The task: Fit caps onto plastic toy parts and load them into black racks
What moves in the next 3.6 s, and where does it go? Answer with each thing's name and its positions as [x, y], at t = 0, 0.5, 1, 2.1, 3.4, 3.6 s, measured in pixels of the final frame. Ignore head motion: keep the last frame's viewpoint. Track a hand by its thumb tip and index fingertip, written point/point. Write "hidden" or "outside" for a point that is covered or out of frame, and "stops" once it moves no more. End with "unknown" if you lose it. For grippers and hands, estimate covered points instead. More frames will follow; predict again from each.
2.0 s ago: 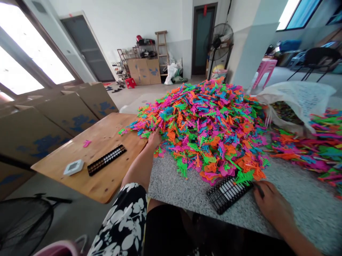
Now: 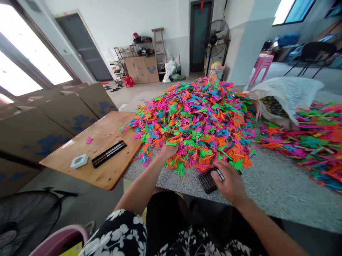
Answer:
black plastic rack: [218, 177] [234, 180] [234, 180] [264, 173] [221, 190] [215, 193]
left hand: [178, 143]/[179, 140] [173, 158]/[172, 159] [181, 170]/[180, 161] [208, 182]/[212, 176] [178, 168]/[176, 161] [153, 171]/[153, 160]
right hand: [214, 174]/[213, 165] [186, 172]/[182, 164] [187, 153]/[185, 149] [239, 176]/[236, 166] unknown

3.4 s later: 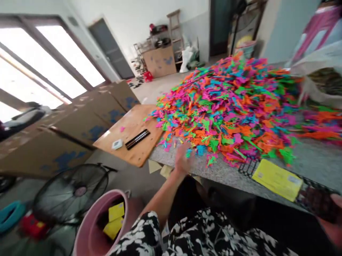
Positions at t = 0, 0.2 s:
black plastic rack: [244, 176] [237, 178]
left hand: [197, 153]/[195, 147] [174, 154]/[174, 145]

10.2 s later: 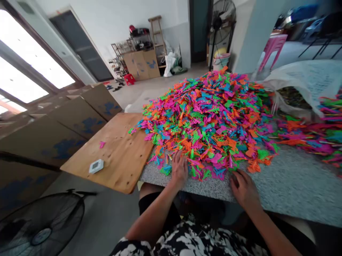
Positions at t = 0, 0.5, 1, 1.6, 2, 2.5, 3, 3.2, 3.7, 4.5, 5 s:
pink plastic toy part: hidden hidden hidden hidden hidden [183, 169] [205, 181] [204, 183] [204, 184] hidden hidden
left hand: [185, 162]/[188, 158] [174, 161]/[174, 155] [176, 173]/[175, 167] [182, 180]/[182, 179] [192, 170]/[189, 165] [189, 172]/[184, 172] [203, 181]/[198, 185] [204, 181]/[196, 185] [204, 183]/[196, 185] [186, 151]/[183, 144] [179, 151]/[175, 145]
right hand: [231, 180]/[232, 173] [213, 187]/[211, 181] [201, 185]/[199, 183] unknown

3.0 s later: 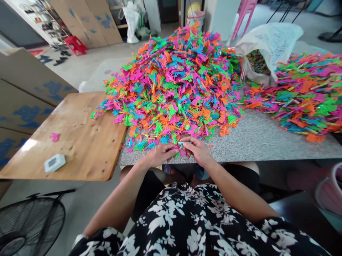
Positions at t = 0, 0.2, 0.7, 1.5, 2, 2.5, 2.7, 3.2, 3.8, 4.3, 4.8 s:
green plastic toy part: hidden hidden hidden hidden [152, 126] [150, 139] [150, 140] [161, 142] [172, 149] [178, 156] [184, 163]
small toy cap: hidden hidden hidden hidden hidden hidden hidden [169, 134] [173, 143] [182, 149] [190, 157]
left hand: [178, 151]/[174, 156] [179, 151]/[173, 157] [180, 153]/[173, 157] [162, 128]/[158, 122] [153, 129]/[148, 123] [151, 140]/[148, 140] [154, 143]/[150, 140] [161, 143]/[160, 145] [171, 149]/[166, 155] [181, 154]/[176, 157] [190, 159]/[180, 160]
right hand: [182, 144]/[180, 143] [183, 146]/[181, 145] [185, 148]/[182, 148] [275, 107]/[268, 108] [197, 144]/[197, 143] [165, 136]/[166, 138] [162, 133]/[163, 135] [167, 134]/[171, 134] [175, 143]/[172, 142] [183, 150]/[181, 150] [191, 160]/[188, 158]

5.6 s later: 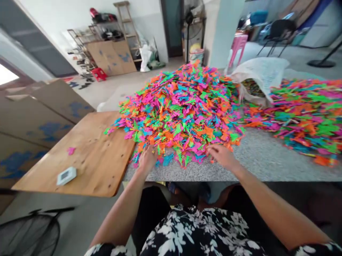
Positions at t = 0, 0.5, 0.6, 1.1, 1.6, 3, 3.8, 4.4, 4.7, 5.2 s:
orange plastic toy part: hidden hidden hidden hidden [150, 156] [165, 150] hidden hidden hidden hidden
blue plastic toy part: hidden hidden hidden hidden hidden hidden [166, 162] [166, 162] [168, 158] [158, 155]
small toy cap: hidden hidden hidden hidden hidden hidden hidden [175, 149] [175, 156] [176, 152]
left hand: [156, 151]/[155, 147] [154, 154]/[158, 152] [154, 152]/[157, 151] [146, 148]/[144, 149] [151, 153]/[149, 151] [169, 151]/[168, 150] [152, 154]/[154, 149] [167, 164]/[162, 162] [170, 162]/[167, 159] [164, 155]/[161, 155]
right hand: [211, 148]/[208, 149] [166, 151]/[167, 150] [166, 151]/[167, 149] [160, 151]/[165, 150] [160, 152]/[160, 151] [172, 154]/[177, 161] [167, 156]/[163, 155] [174, 149]/[175, 150] [174, 157]/[176, 156] [178, 151]/[178, 150]

